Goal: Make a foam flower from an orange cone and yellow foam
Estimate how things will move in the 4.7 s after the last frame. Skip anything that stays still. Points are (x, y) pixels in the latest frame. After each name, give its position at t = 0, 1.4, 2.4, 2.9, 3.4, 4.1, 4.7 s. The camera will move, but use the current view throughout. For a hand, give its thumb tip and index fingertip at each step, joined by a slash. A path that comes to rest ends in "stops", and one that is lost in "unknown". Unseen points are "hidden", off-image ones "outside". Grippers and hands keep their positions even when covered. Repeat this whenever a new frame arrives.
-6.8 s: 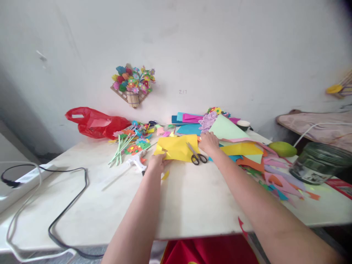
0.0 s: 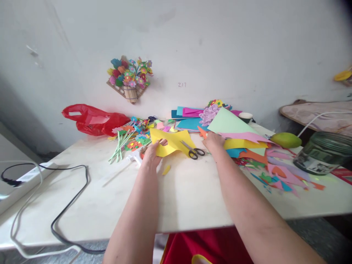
yellow foam sheet: (172, 142) (171, 141) (162, 136) (169, 136) (162, 138) (161, 135) (159, 134)
orange cone: (203, 133) (212, 144) stops
black-handled scissors: (193, 151) (190, 141) (184, 129) (188, 127) (191, 129) (185, 136) (184, 146)
right hand: (204, 140)/(206, 135) (190, 146)/(189, 145) (178, 129)/(182, 127) (182, 130)/(186, 126) (186, 129)/(188, 127) (180, 136)/(183, 139) (182, 144)/(181, 150)

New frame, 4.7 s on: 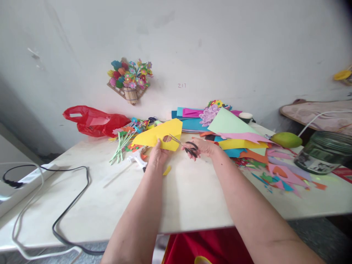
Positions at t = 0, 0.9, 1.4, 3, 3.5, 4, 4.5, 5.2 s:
left hand: (160, 138)/(159, 134) (162, 139)/(166, 135) (162, 139)/(166, 135) unknown
right hand: (182, 144)/(182, 151) (178, 141)/(177, 148) (178, 140)/(177, 147) (178, 144)/(178, 149) (179, 146)/(179, 149) (179, 144)/(179, 149) (177, 146)/(175, 146) (177, 147)/(175, 143)

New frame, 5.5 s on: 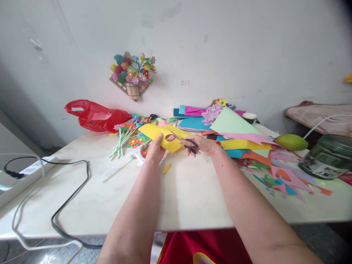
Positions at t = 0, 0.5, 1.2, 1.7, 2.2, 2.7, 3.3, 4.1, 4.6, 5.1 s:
yellow foam sheet: (164, 134) (166, 136) (168, 137) (169, 139) (168, 138) (170, 140) stops
black-handled scissors: (185, 142) (195, 140) (195, 142) (192, 143) (191, 144) (190, 144) stops
right hand: (181, 143)/(181, 148) (195, 137)/(191, 146) (195, 139)/(192, 149) (192, 140)/(189, 149) (191, 142)/(189, 150) (189, 143)/(186, 151) (186, 147)/(189, 153) (185, 147)/(186, 151) (185, 147)/(191, 150) (185, 149)/(188, 149)

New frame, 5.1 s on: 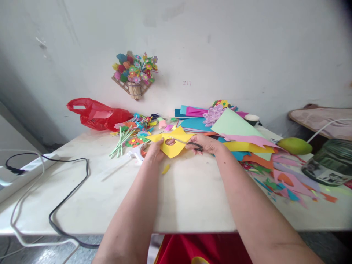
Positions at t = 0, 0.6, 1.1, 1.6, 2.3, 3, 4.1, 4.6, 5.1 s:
yellow foam sheet: (171, 140) (170, 141) (171, 141) (171, 141) (171, 141) (174, 140) (177, 139) stops
black-handled scissors: (188, 144) (187, 144) (188, 145) (189, 145) (191, 145) stops
right hand: (185, 150)/(188, 150) (186, 145)/(185, 140) (188, 146)/(189, 150) (189, 146)/(188, 150) (190, 148)/(193, 151) (192, 146)/(193, 149) (197, 148)/(194, 149) stops

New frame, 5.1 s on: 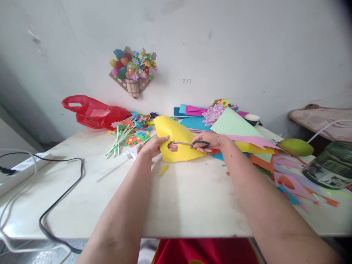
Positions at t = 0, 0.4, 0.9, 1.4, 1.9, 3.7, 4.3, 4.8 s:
yellow foam sheet: (177, 139) (177, 139) (178, 139) (178, 139) (180, 139) (166, 135) (165, 135) (163, 133)
black-handled scissors: (192, 144) (192, 144) (192, 145) (193, 145) (194, 146) (192, 130) stops
left hand: (170, 138)/(174, 136) (170, 138)/(175, 136) (170, 139)/(175, 137) (171, 139)/(176, 137) (171, 140)/(178, 140) (168, 136)/(168, 130) (170, 137)/(169, 129) (164, 131)/(169, 127)
right hand: (195, 149)/(193, 150) (194, 149)/(192, 150) (194, 149)/(191, 150) (194, 149)/(191, 150) (196, 150)/(192, 151) (185, 136)/(187, 130) stops

